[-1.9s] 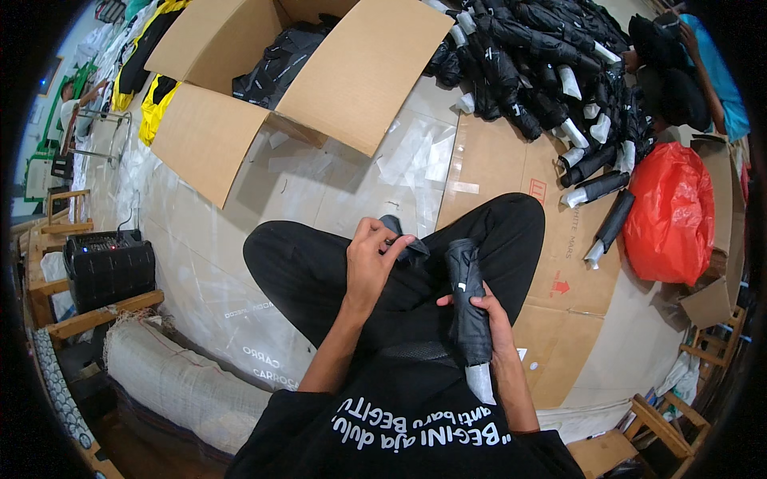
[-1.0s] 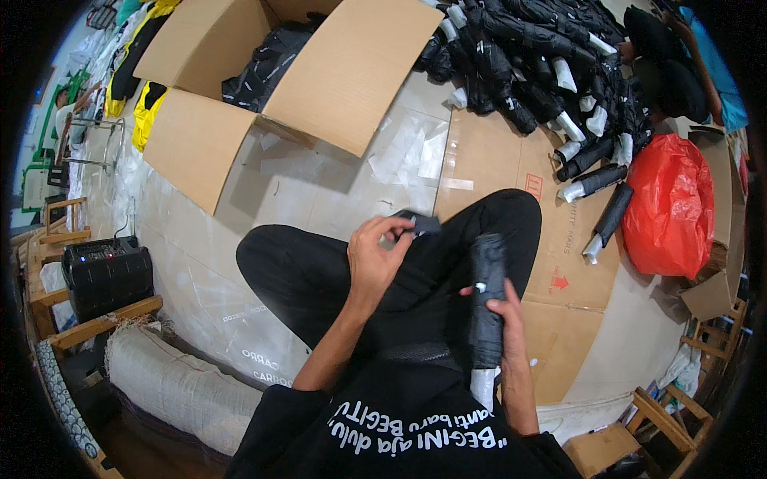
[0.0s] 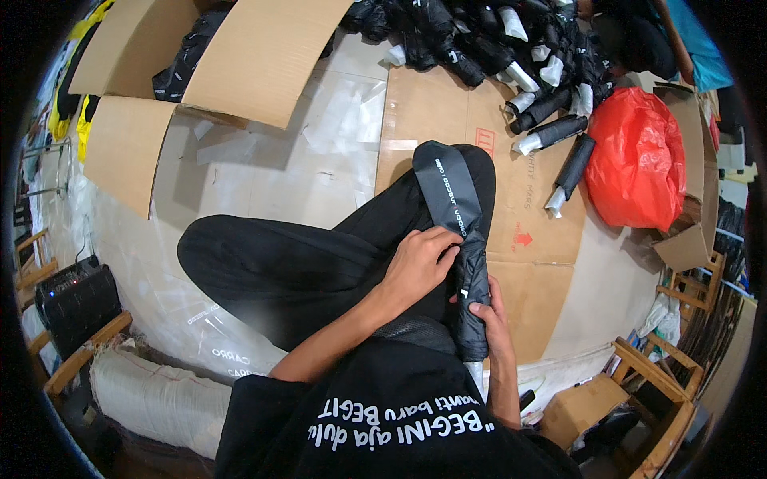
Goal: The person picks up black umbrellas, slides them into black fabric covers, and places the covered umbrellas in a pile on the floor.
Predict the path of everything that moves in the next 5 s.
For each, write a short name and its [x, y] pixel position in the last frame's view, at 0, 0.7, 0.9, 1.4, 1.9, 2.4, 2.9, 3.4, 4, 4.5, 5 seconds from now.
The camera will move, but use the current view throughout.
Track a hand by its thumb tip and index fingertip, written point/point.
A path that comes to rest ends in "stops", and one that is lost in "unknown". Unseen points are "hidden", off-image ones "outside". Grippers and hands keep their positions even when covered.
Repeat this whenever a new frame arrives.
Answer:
black folded umbrella with white-wrapped handle: [472, 307] [465, 298] [460, 299] [445, 291] [426, 263] [406, 234] [347, 208] [354, 201] [359, 214] [342, 239] [355, 223]
black fabric cover with white lettering: [448, 192] [430, 206] [434, 204] [427, 190] [372, 193] [374, 174] [300, 166] [339, 182] [349, 201] [330, 227] [346, 214]
left hand: [456, 250]/[461, 242] [447, 244]/[423, 221] [435, 236]/[435, 217] [421, 232]/[443, 221] [409, 217]/[414, 203] [428, 227]/[419, 202] [373, 197]/[362, 181] [407, 240]/[398, 213] [382, 234]/[391, 197] [318, 196]/[329, 170] [381, 215]/[367, 183]
right hand: [471, 307]/[476, 275] [456, 316]/[475, 270] [457, 314]/[462, 277] [446, 288]/[448, 270] [441, 315]/[460, 290] [423, 284]/[414, 282] [408, 276]/[420, 257] [390, 278]/[399, 269] [384, 307]/[390, 301] [394, 325]/[397, 314] [397, 305]/[393, 304]

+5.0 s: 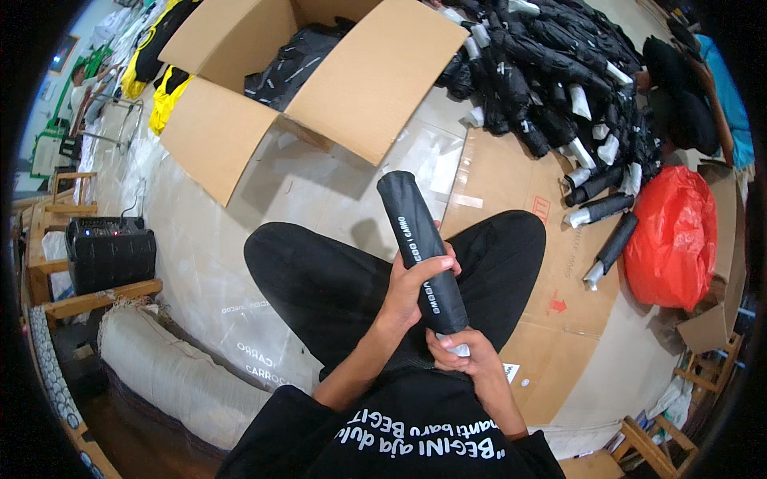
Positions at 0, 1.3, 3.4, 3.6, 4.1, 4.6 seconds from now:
black folded umbrella with white-wrapped handle: [425, 261] [604, 237] stops
black fabric cover with white lettering: [422, 251] [608, 234] stops
black folded umbrella with black handle: hidden hidden [509, 322] [460, 300] [521, 325] [540, 337]
black fabric cover with white lettering: hidden hidden [396, 194] [404, 222] [424, 257] [470, 260]
left hand: [447, 259]/[438, 229] [396, 262]/[396, 250] [403, 208]/[393, 196] [406, 226]/[409, 207] [453, 304]/[440, 289] [478, 312]/[471, 301]
right hand: [440, 341]/[435, 340] [544, 258]/[566, 250] [510, 282]/[512, 271] [449, 316]/[480, 280] [533, 316]/[516, 322] [550, 338]/[529, 330]

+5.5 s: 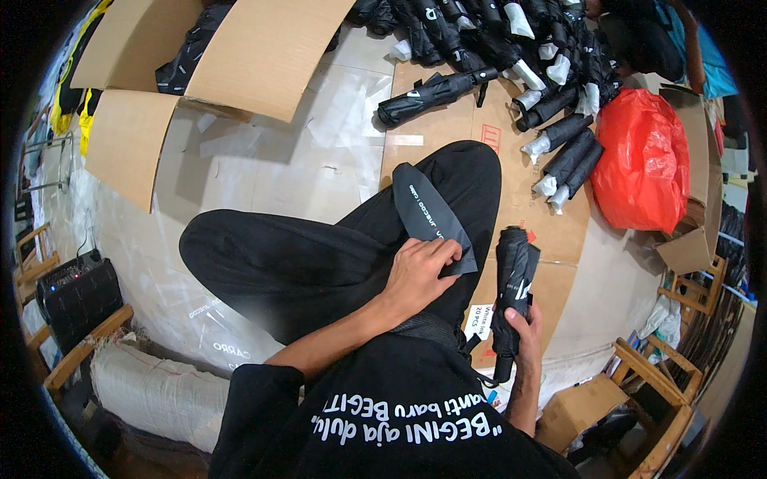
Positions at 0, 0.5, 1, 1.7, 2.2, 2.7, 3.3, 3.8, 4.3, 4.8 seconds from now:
black folded umbrella with black handle: [512, 302] [509, 308] [483, 316] [466, 302] [452, 282] [456, 282] [422, 236] [386, 214] [389, 215] [558, 161]
black fabric cover with white lettering: [431, 219] [432, 215] [431, 221] [422, 213] [408, 207] [417, 209] [395, 186] [369, 195] [384, 206] [560, 155]
left hand: [460, 273]/[454, 260] [454, 269]/[456, 260] [456, 269]/[458, 251] [437, 245]/[406, 221] [418, 223]/[443, 209] [429, 232]/[446, 205] [454, 251]/[456, 238] [433, 238]/[432, 230] [408, 208]/[402, 205] [443, 257]/[448, 244]
right hand: [507, 310]/[510, 292] [508, 319]/[506, 301] [477, 336]/[489, 306] [468, 322]/[464, 286] [458, 303]/[439, 278] [485, 268]/[435, 278] [431, 293]/[428, 286] [427, 273]/[446, 253] [400, 295]/[412, 299] [528, 195]/[533, 205]

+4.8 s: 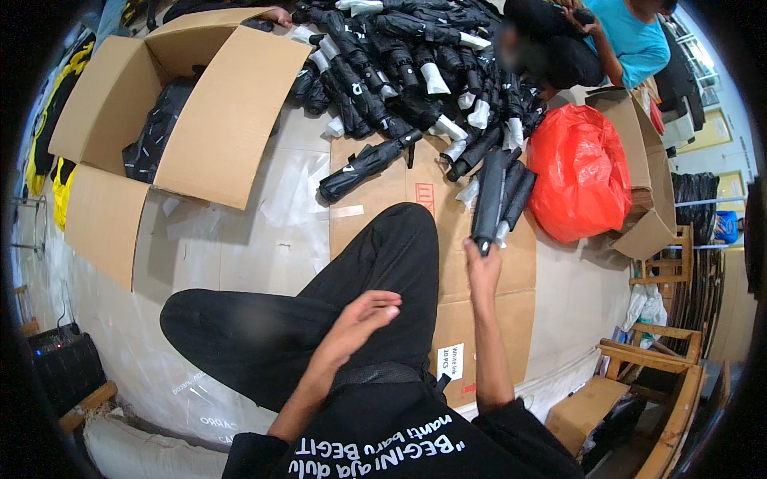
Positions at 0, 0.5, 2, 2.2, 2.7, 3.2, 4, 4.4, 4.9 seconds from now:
black folded umbrella with black handle: [368, 165] [368, 165] [372, 164] [378, 157] [455, 319] [428, 343] [423, 354] [434, 344] [438, 342]
black fabric cover with white lettering: hidden hidden [127, 145] [158, 219] [368, 276] [360, 281] [364, 279] [355, 285] [346, 281]
left hand: [394, 310]/[398, 298] [238, 256]/[237, 241] [114, 125]/[128, 121] [172, 235]/[145, 196] [401, 309]/[402, 299] [390, 307]/[392, 300] [383, 309]/[382, 303] [385, 314]/[385, 299] [378, 304]/[380, 288]
right hand: [466, 239]/[474, 246] [411, 256]/[441, 237] [385, 173]/[370, 153] [390, 178]/[400, 143] [444, 324]/[449, 301] [419, 351]/[432, 305] [427, 343]/[412, 344] [436, 344]/[427, 328] [439, 333]/[435, 320]

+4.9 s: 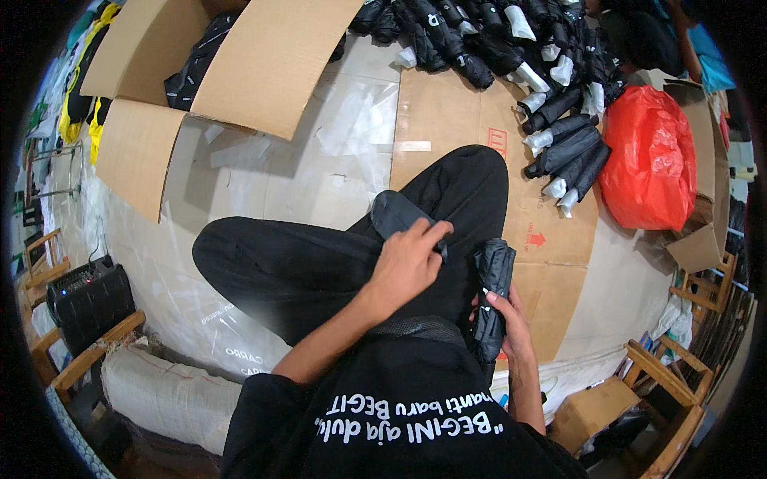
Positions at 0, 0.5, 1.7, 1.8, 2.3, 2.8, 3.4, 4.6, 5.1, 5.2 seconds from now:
black folded umbrella with black handle: [490, 304] [489, 303] [481, 305] [486, 305] [482, 296] [474, 301] [469, 297] [436, 287] [398, 228] [401, 225]
black fabric cover with white lettering: [404, 222] [408, 179] [451, 195] [451, 197] [440, 203] [439, 202] [425, 214] [381, 218] [371, 196] [376, 194]
left hand: [435, 251]/[440, 234] [392, 204]/[401, 181] [454, 245]/[452, 231] [452, 250]/[452, 235] [445, 256]/[453, 245] [443, 241]/[440, 237] [438, 246]/[428, 230] [414, 273]/[440, 236] [426, 255]/[434, 237] [413, 244]/[423, 217]
right hand: [491, 294]/[489, 279] [487, 294]/[489, 273] [486, 311]/[488, 256] [496, 311]/[487, 259] [498, 300]/[472, 256] [476, 305]/[480, 245] [472, 299]/[471, 247] [448, 270]/[414, 314] [414, 290]/[431, 277] [412, 290]/[427, 276]

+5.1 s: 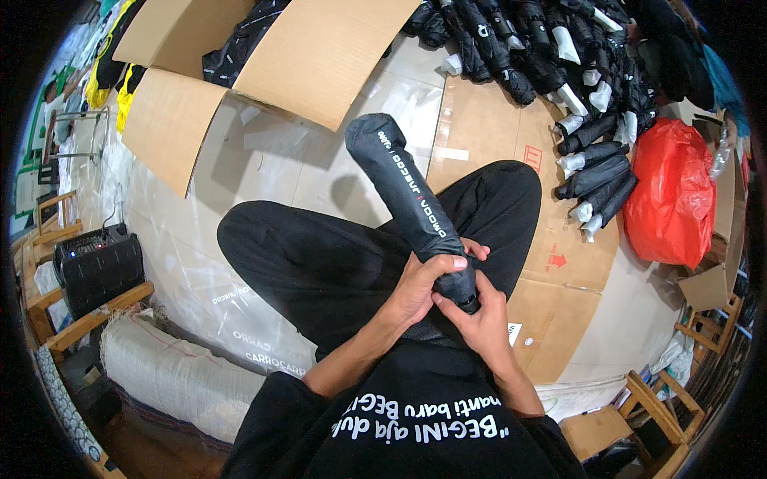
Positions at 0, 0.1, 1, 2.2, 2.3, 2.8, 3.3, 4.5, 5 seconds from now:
black folded umbrella with black handle: [431, 234] [435, 231] [420, 217] [408, 209] [440, 192] [599, 170] [586, 169] [605, 206] [607, 227]
black fabric cover with white lettering: [409, 198] [414, 196] [409, 190] [402, 186] [436, 174] [604, 167] [592, 167] [608, 201] [609, 221]
sleeved black umbrella with white-wrapped handle: [593, 156] [593, 156] [593, 156] [593, 156] [593, 156] [593, 156] [608, 158] [602, 185] [607, 206]
left hand: [461, 264]/[469, 247] [452, 252]/[461, 226] [455, 263]/[461, 231] [441, 248]/[444, 231] [459, 254]/[464, 249] [418, 241]/[423, 235] [413, 235]/[414, 229] stops
right hand: [441, 297]/[459, 286] [441, 296]/[456, 284] [436, 284]/[432, 289] [421, 308]/[430, 310] [438, 279]/[447, 283] [563, 204]/[592, 206] [579, 148]/[596, 140] [583, 198]/[590, 195] [597, 209]/[614, 209]

